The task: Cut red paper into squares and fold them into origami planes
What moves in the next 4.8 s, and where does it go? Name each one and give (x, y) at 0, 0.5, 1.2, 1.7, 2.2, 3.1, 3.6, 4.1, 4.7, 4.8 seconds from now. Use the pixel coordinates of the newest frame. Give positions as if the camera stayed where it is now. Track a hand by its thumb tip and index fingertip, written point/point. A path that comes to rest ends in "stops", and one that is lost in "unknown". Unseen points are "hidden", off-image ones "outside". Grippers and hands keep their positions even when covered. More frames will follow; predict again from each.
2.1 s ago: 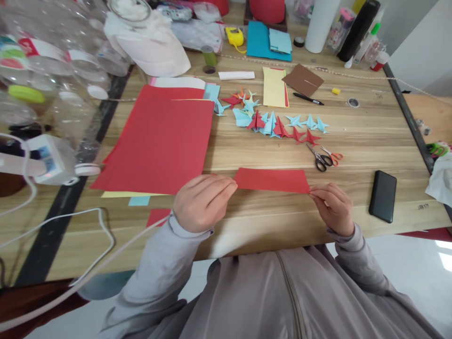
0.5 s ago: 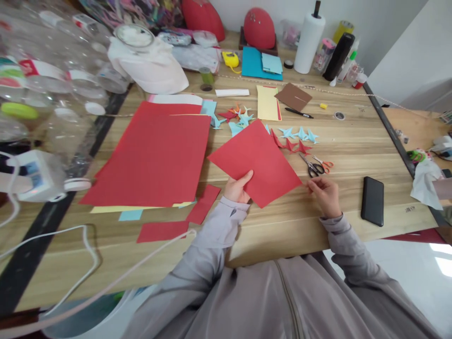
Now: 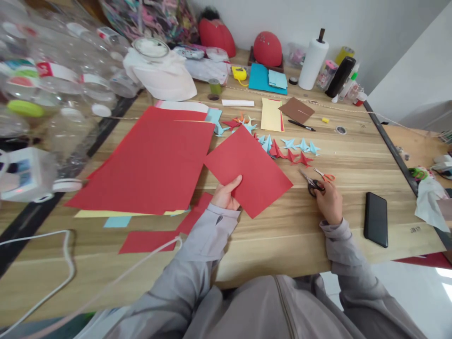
black-handled scissors: (312, 184) (308, 190) (291, 204) (291, 201) (291, 201) (297, 201) (292, 205) (292, 207) (296, 204) (291, 198)
left hand: (243, 175)/(239, 166) (245, 174)/(242, 167) (239, 172)/(238, 167) (239, 172)/(238, 167) (239, 174)/(239, 167) (252, 184)/(244, 170) (248, 175)/(245, 171) (249, 180)/(248, 174) (246, 178)/(235, 166) (251, 182)/(239, 169)
right hand: (316, 190)/(316, 183) (308, 197)/(301, 187) (312, 198)/(283, 214) (311, 196)/(284, 213) (312, 197)/(285, 213) (309, 198)/(281, 198) (304, 206)/(273, 191) (306, 212)/(274, 193) (315, 201)/(276, 198) (309, 193)/(278, 197)

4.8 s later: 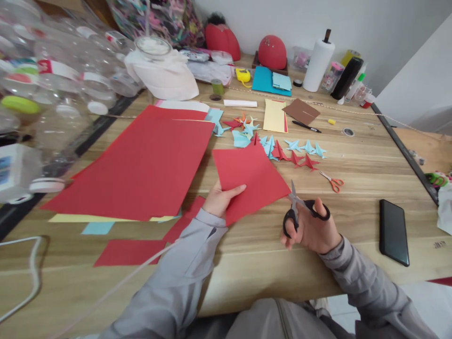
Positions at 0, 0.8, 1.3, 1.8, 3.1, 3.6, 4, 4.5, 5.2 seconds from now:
red paper square: (249, 179) (235, 164) (236, 166) (236, 165) (230, 166) (234, 170) (229, 166) (236, 171) (228, 167)
black-handled scissors: (298, 205) (296, 216) (296, 217) (298, 215) (299, 216) (297, 219) (300, 216) stops
left hand: (251, 185)/(239, 171) (233, 173)/(225, 175) (232, 174)/(227, 178) (232, 175)/(227, 182) (228, 174)/(220, 172) (232, 176)/(225, 177) (227, 175)/(219, 172) (233, 176)/(228, 175) (227, 176)/(220, 173)
right hand: (318, 199)/(282, 203) (318, 214)/(273, 216) (311, 216)/(275, 212) (323, 210)/(286, 225) (326, 208)/(290, 225) (321, 210)/(288, 232) (328, 206)/(291, 226) (324, 208)/(289, 232) (328, 211)/(285, 227)

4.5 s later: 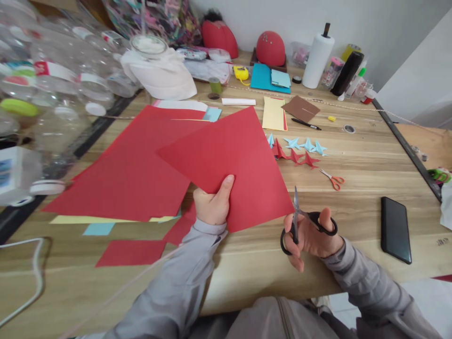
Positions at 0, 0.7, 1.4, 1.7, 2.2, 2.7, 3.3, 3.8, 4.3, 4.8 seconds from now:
red paper square: (234, 169) (226, 166) (236, 173) (233, 172) (233, 173) (238, 174) (244, 178) (244, 177) (242, 177) (248, 179)
left hand: (231, 175)/(226, 174) (225, 175)/(218, 172) (233, 177)/(226, 175) (230, 177)/(222, 173) (231, 176)/(223, 172) (234, 177)/(228, 171) (241, 180)/(234, 177) (241, 182)/(235, 180) (237, 181)/(232, 182) (241, 181)/(237, 175)
right hand: (324, 206)/(288, 230) (327, 209)/(284, 226) (326, 214)/(289, 244) (328, 210)/(283, 234) (326, 206)/(284, 236) (324, 212)/(287, 233) (322, 212)/(288, 238) (323, 201)/(287, 237) (330, 201)/(278, 207) (329, 207)/(281, 225)

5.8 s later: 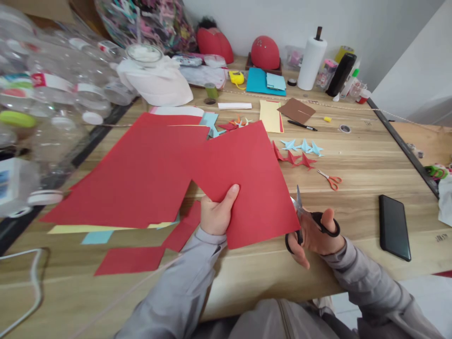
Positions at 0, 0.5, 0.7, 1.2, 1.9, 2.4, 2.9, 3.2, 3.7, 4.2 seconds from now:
red paper square: (244, 183) (249, 185) (248, 185) (255, 194) (251, 197) (246, 198) stops
left hand: (237, 184)/(233, 179) (242, 187)/(238, 184) (241, 186)/(238, 184) (243, 196)/(239, 185) (246, 188)/(235, 175) (236, 182)/(225, 178) (235, 185)/(226, 180) (232, 184)/(223, 183) stops
right hand: (329, 208)/(276, 213) (332, 202)/(275, 206) (331, 205)/(277, 202) (331, 215)/(279, 215) (319, 218)/(281, 225) (316, 212)/(286, 228) (315, 208)/(293, 233) stops

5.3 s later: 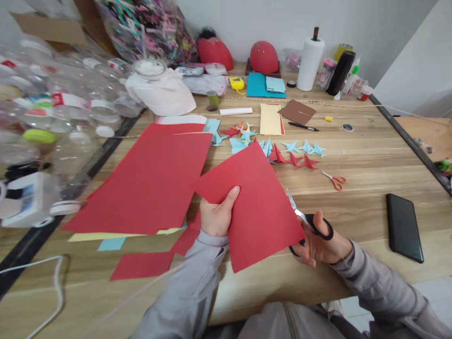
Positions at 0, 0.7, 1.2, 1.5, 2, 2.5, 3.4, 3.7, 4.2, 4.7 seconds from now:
red paper square: (251, 203) (239, 196) (254, 202) (262, 205) (254, 200) (253, 200) (242, 196) stops
black-handled scissors: (302, 218) (304, 200) (302, 206) stops
orange-handled scissors: (335, 180) (335, 180) (335, 180) (335, 180) (335, 180) (333, 183) (313, 249) (311, 242) stops
left hand: (238, 186)/(230, 181) (225, 179)/(218, 178) (244, 187)/(235, 183) (250, 191)/(242, 187) (241, 186)/(234, 181) (240, 185)/(233, 181) (231, 179)/(226, 176) stops
right hand: (317, 210)/(295, 239) (303, 207)/(309, 202) (305, 199)/(302, 201) (298, 202)/(302, 212) (344, 182)/(342, 179) (342, 183)/(339, 183) (333, 240)/(303, 258) (327, 233)/(300, 251) stops

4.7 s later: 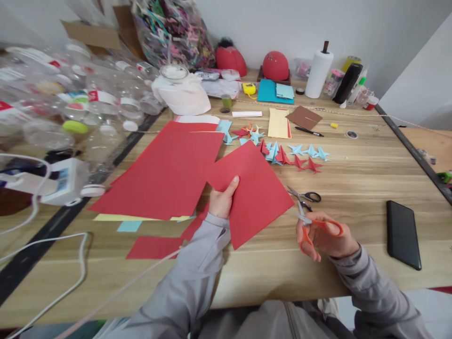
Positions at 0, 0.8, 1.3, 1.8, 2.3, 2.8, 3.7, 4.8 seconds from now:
red paper square: (249, 193) (248, 193) (249, 194) (262, 203) (249, 195) (249, 195) (249, 194) (265, 207)
orange-handled scissors: (311, 225) (311, 224) (312, 222) (311, 214) (323, 227) (320, 226) (319, 225) (313, 212)
left hand: (238, 176)/(232, 173) (237, 176)/(232, 173) (239, 176)/(232, 173) (252, 183)/(248, 179) (243, 176)/(235, 174) (240, 176)/(234, 172) (240, 176)/(234, 173) (255, 186)/(249, 180)
right hand: (326, 224)/(300, 241) (326, 223)/(302, 241) (325, 220)/(300, 235) (323, 211)/(307, 225) (340, 222)/(309, 230) (333, 219)/(311, 232) (331, 218)/(308, 231) (323, 211)/(305, 222)

